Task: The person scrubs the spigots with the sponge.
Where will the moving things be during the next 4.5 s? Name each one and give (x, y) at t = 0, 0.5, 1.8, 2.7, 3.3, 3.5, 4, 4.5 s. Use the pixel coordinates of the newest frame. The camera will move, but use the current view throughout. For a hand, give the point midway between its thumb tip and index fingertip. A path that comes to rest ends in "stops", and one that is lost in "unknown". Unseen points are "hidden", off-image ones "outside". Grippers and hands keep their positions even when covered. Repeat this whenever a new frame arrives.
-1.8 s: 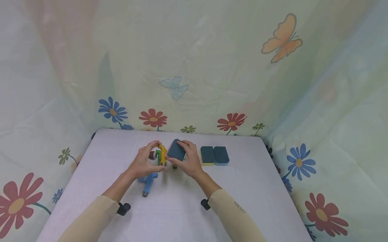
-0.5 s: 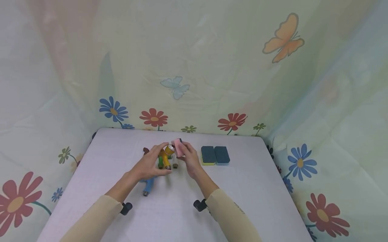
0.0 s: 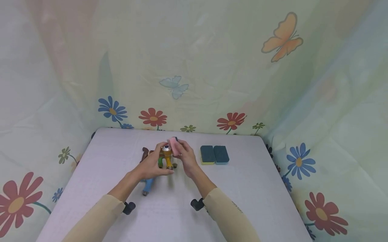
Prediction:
yellow spigot: (167, 156) (166, 148) (168, 150) (162, 149) (170, 159) (169, 158) stops
left hand: (180, 157) (174, 148) (174, 152) (175, 155) stops
right hand: (182, 141) (185, 143) (189, 141) (176, 150) (181, 145) (183, 145) (181, 149) (187, 144)

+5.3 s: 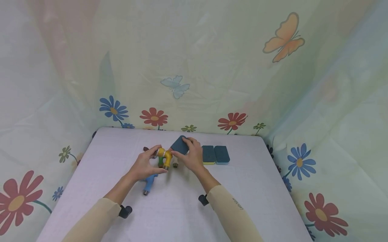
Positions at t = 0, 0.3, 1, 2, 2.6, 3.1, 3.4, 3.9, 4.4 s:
yellow spigot: (167, 156) (168, 157) (169, 179) (162, 179) stops
brown spigot: (146, 149) (146, 149) (146, 149) (146, 149) (146, 149) (146, 149) (150, 153) (155, 142) (168, 145)
left hand: (174, 158) (174, 162) (174, 182) (168, 164) (154, 156) (154, 157) (156, 157) (162, 147) (171, 147)

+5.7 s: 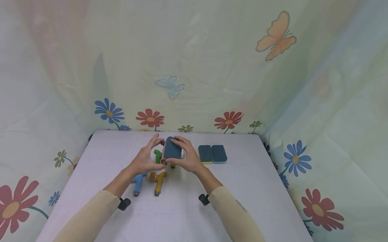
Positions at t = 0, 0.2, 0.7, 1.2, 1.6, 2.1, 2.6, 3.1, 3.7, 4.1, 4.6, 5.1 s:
brown spigot: (163, 145) (163, 146) (165, 154) (164, 150) (164, 154) (166, 154) (163, 151) (165, 153) (163, 150) (167, 157) (163, 153) (166, 158)
left hand: (171, 150) (172, 151) (173, 153) (171, 152) (174, 154) (174, 155) (172, 154) (172, 155) (173, 154) (175, 156) stops
right hand: (177, 149) (177, 149) (180, 146) (180, 150) (179, 147) (185, 144) (179, 149) (184, 145) (177, 150) (182, 147) (177, 152) (180, 149)

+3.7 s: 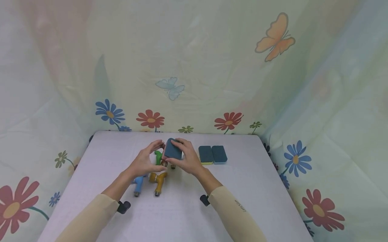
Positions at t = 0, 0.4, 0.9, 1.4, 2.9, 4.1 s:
left hand: (173, 154) (175, 157) (174, 155) (176, 158) (179, 157) (172, 144)
right hand: (178, 150) (182, 147) (178, 152) (180, 149) (187, 141) (185, 143)

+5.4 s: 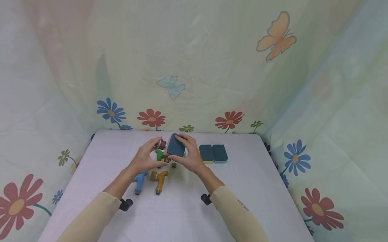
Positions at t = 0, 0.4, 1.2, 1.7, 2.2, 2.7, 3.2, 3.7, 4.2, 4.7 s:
brown spigot: (164, 146) (165, 150) (169, 155) (168, 155) (172, 155) (164, 149) (170, 156) (168, 151) (170, 154) (170, 151)
pink sponge with dark scouring pad: (176, 146) (176, 144) (177, 141) (174, 143) (180, 142) (174, 148) (180, 145) (180, 147) (182, 144) (186, 142)
right hand: (180, 146) (180, 144) (182, 141) (178, 144) (184, 141) (179, 149) (185, 145) (184, 146) (186, 144) (192, 139)

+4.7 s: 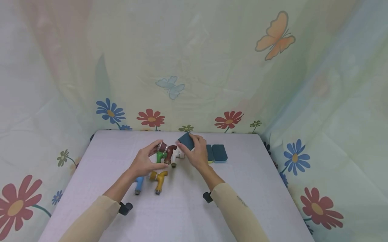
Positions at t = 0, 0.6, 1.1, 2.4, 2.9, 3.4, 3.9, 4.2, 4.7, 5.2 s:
brown spigot: (169, 151) (167, 147) (168, 151) (180, 180) stops
green spigot: (159, 156) (159, 156) (159, 156) (159, 156) (159, 156) (159, 156) (159, 153) (159, 151) (160, 149) (163, 146)
pink sponge with dark scouring pad: (186, 142) (180, 143) (181, 143) (191, 146) (190, 154) (192, 154) (194, 154) (194, 154) (194, 154) hidden
yellow sponge with dark scouring pad: (210, 153) (210, 153) (210, 153) (210, 153) (210, 153) (210, 153) (210, 153) (204, 151) (201, 143) (177, 144)
left hand: (175, 153) (172, 148) (172, 152) (186, 179) (168, 157) (168, 158) (168, 155) (168, 154) (171, 151) (171, 146)
right hand: (191, 139) (186, 142) (187, 141) (197, 143) (196, 152) (198, 153) (211, 153) (213, 152) (211, 144) (189, 142)

